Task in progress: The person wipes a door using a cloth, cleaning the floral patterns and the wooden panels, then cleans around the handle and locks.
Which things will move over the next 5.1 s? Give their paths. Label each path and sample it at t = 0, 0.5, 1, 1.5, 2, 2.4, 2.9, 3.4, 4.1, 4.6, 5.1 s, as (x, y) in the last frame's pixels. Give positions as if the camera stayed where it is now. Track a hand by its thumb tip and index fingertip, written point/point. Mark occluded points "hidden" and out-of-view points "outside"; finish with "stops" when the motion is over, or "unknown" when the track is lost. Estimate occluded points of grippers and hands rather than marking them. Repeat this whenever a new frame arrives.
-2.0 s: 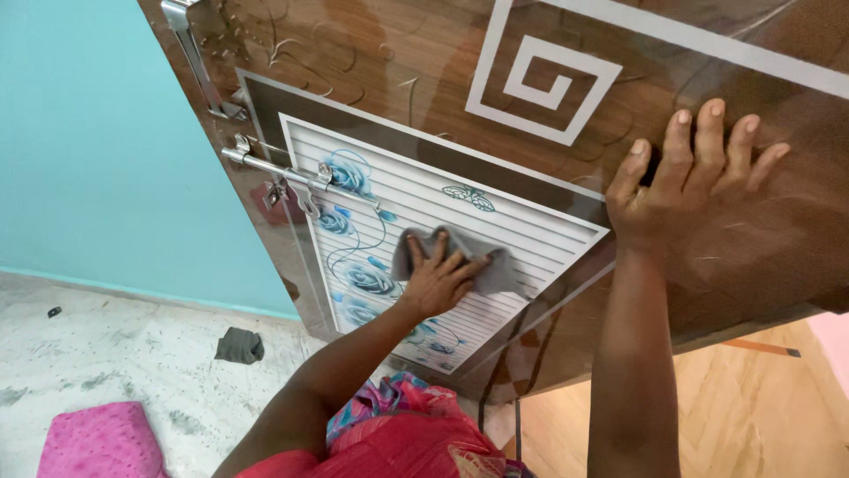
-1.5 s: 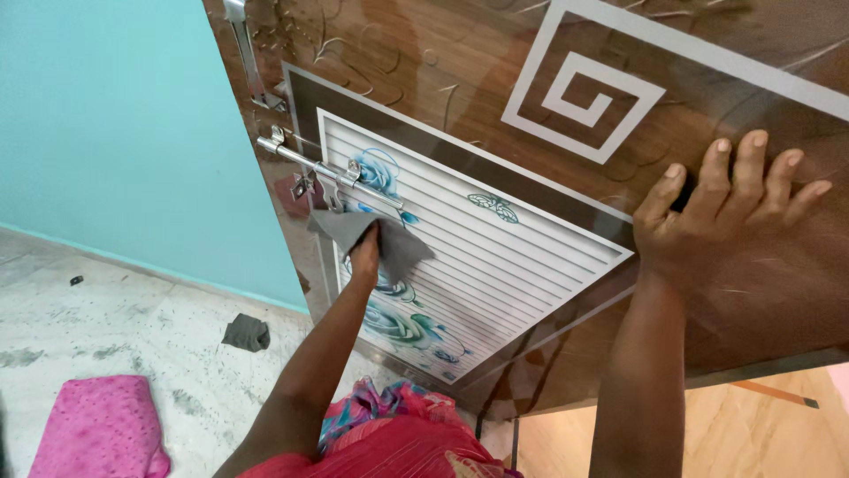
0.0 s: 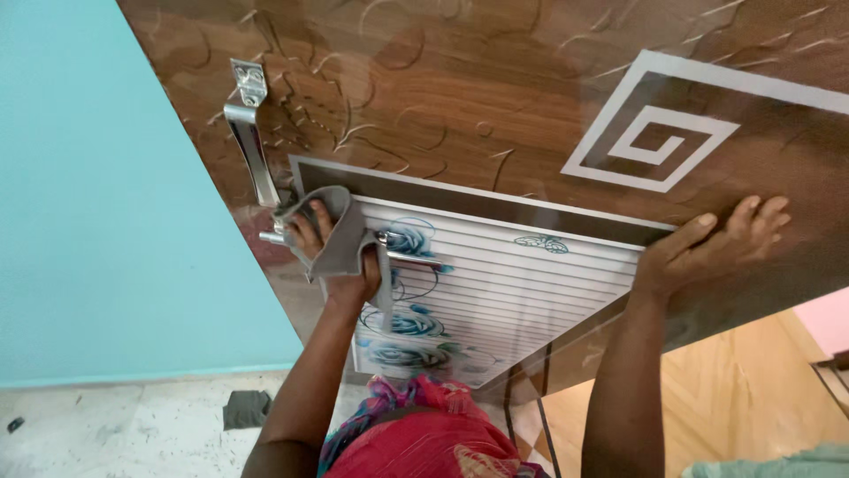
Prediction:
grey cleaning cloth: (340, 244) (355, 253) (373, 246) (372, 249) (404, 195) (335, 174) (568, 168) (576, 272) (642, 154) (676, 293) (557, 252)
left hand: (369, 244)/(356, 210) (379, 272)/(387, 234) (329, 266)/(321, 237) (318, 267)/(309, 237) (314, 256)/(307, 236) (313, 259)/(306, 239) (311, 258)/(304, 238) (317, 256)/(304, 234) (391, 223)/(388, 193) (396, 221)/(392, 189) (398, 224)/(394, 192)
right hand: (708, 216)/(746, 198) (353, 301)/(345, 294) (333, 274)/(337, 247) (335, 254)/(355, 231) (363, 202)/(369, 175) (269, 222)/(250, 184) (531, 163)/(606, 144) (568, 254)/(611, 261) (547, 177)/(647, 110) (679, 276)/(751, 272) (501, 260)/(572, 234)

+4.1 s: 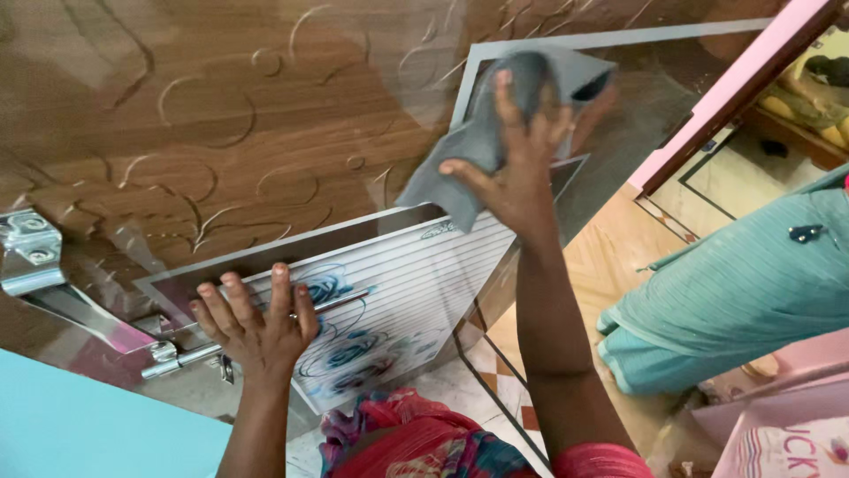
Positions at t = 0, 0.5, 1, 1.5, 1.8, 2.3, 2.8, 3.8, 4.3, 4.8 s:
grey cleaning cloth: (511, 126) (567, 216) (468, 233) (468, 235) (568, 219) (529, 224) (462, 249) (344, 240) (530, 50) (628, 115)
left hand: (298, 289)/(280, 262) (303, 284)/(283, 256) (307, 285)/(287, 258) (308, 283)/(286, 258) (306, 284)/(282, 259) (307, 281)/(284, 256) (309, 281)/(286, 256) (317, 303)/(275, 273) (313, 290)/(291, 262) (316, 284)/(290, 256)
right hand: (436, 177)/(498, 85) (563, 201)/(609, 175) (422, 263)/(474, 211) (432, 272)/(454, 219) (532, 222)/(594, 186) (492, 235)/(548, 193) (430, 282)/(447, 230) (301, 280)/(264, 251) (490, 44)/outside (627, 75)/(655, 46)

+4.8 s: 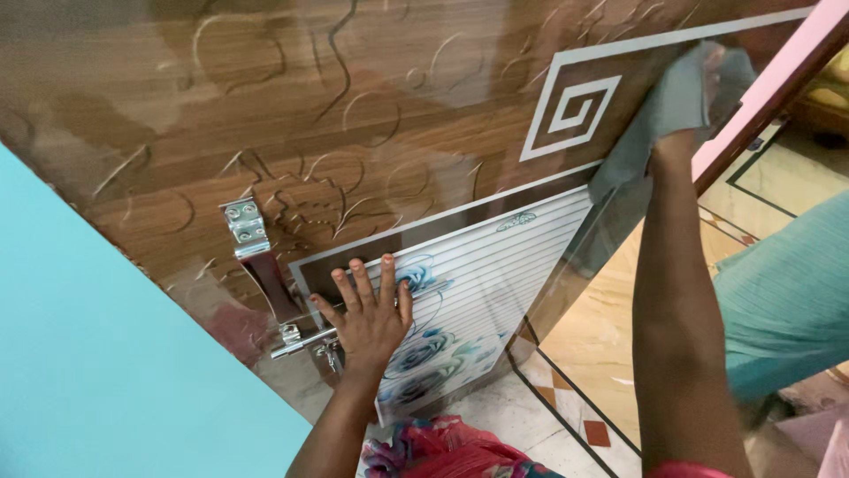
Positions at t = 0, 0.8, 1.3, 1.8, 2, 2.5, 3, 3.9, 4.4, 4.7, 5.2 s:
grey cleaning cloth: (679, 113) hidden hidden (514, 304) (528, 265) (615, 234) (589, 237) (618, 226) (566, 224) (554, 226) (527, 226)
left hand: (403, 283)/(386, 256) (439, 255)/(424, 225) (464, 234)/(451, 210) (470, 238)/(456, 215) (470, 239)/(457, 218) (470, 239)/(456, 217) (466, 237)/(451, 217) (468, 237)/(455, 216) (469, 238)/(454, 216) (534, 280)/(521, 255) (517, 250)/(525, 219)

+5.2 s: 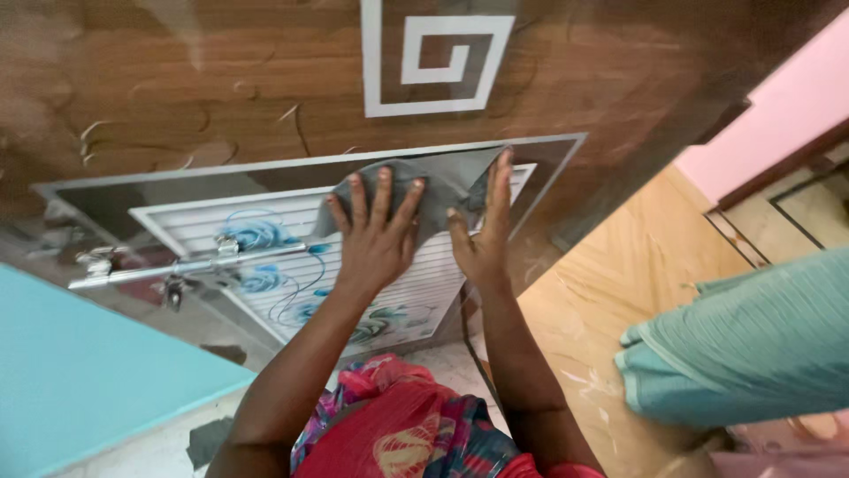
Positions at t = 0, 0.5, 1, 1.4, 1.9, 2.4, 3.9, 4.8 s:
grey cleaning cloth: (418, 193) (351, 183) (248, 233) (340, 233) (268, 219) (433, 128) (289, 228) (567, 233)
left hand: (413, 219)/(419, 184) (284, 233)/(301, 195) (203, 267)/(187, 243) (209, 265)/(191, 242) (220, 265)/(202, 247) (217, 279)/(201, 259) (229, 279)/(209, 267) (223, 278)/(213, 256)
right hand: (454, 210)/(509, 167) (302, 225)/(321, 159) (204, 267)/(193, 231) (299, 249)/(351, 198) (225, 261)/(200, 211) (375, 176)/(466, 85) (284, 247)/(231, 228) (561, 217)/(566, 215)

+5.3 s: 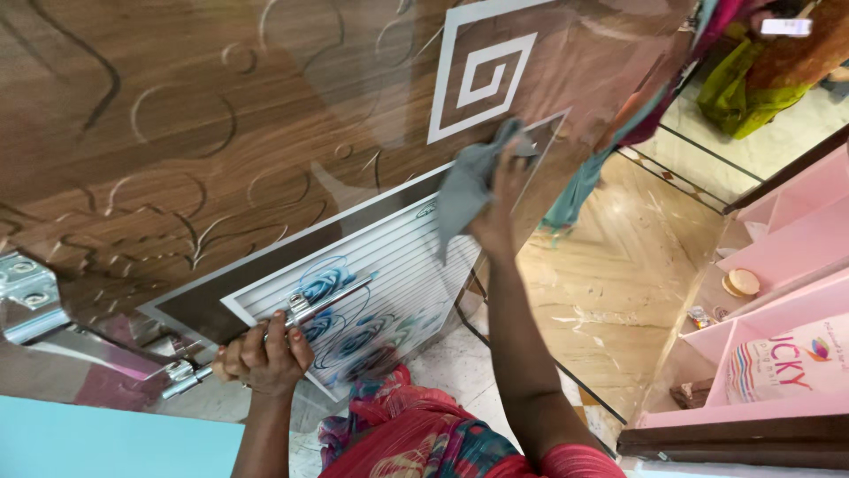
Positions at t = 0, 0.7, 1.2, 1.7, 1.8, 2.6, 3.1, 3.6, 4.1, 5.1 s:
grey cleaning cloth: (478, 183) (385, 203) (634, 13) (527, 200) (491, 230) (335, 287) (478, 190) (488, 252) (446, 230) (479, 210)
left hand: (294, 331)/(280, 314) (292, 346)/(279, 328) (281, 347)/(265, 329) (287, 336)/(274, 315) (287, 335)/(274, 314) (308, 339)/(278, 326) (288, 330)/(275, 313) (289, 329)/(276, 313) (286, 321)/(272, 313) (285, 332)/(265, 313)
right hand: (444, 204)/(513, 148) (358, 250)/(347, 194) (612, 37)/outside (528, 192)/(553, 185) (496, 223)/(519, 216) (318, 349)/(292, 311) (456, 205)/(508, 146) (477, 235)/(487, 230) (417, 234)/(432, 209) (482, 195)/(502, 178)

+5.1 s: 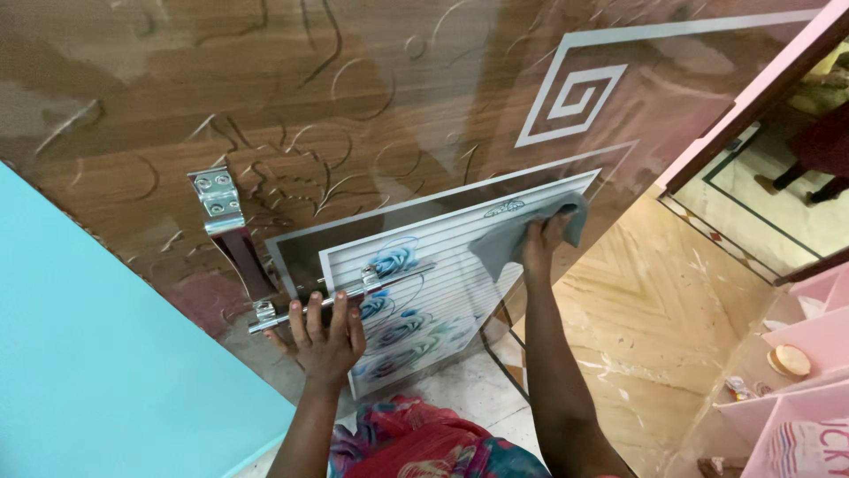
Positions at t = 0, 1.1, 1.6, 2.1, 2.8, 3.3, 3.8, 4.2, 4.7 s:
grey cleaning cloth: (528, 232) (544, 57) (696, 16) (280, 108) (433, 35) (674, 39) (502, 267) (533, 169) (525, 242)
left hand: (352, 313)/(340, 292) (346, 307)/(337, 288) (346, 307)/(337, 289) (350, 309)/(344, 285) (341, 305)/(331, 285) (466, 294)/(466, 281) (536, 282)/(517, 259) (574, 174)/(572, 145) (539, 248)/(539, 228)
right hand: (533, 217)/(552, 205) (510, 58)/outside outside (280, 210)/(230, 145) (388, 80)/outside (625, 66)/outside (504, 296)/(486, 278) (576, 203)/(595, 181) (578, 200)/(610, 179)

